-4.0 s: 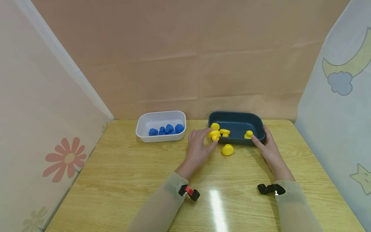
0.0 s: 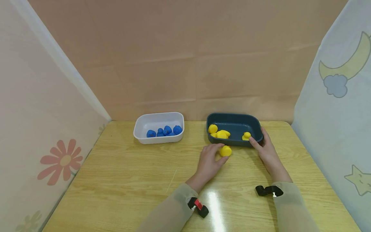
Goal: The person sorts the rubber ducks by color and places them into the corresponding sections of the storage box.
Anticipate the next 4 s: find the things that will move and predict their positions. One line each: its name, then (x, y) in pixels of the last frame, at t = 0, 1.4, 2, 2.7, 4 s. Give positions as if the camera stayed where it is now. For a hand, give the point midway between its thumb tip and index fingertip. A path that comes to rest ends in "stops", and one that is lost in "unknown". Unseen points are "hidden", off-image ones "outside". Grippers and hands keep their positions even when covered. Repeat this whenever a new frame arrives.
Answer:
yellow rubber duck: hidden (226, 151) (226, 152) (226, 152) (222, 144)

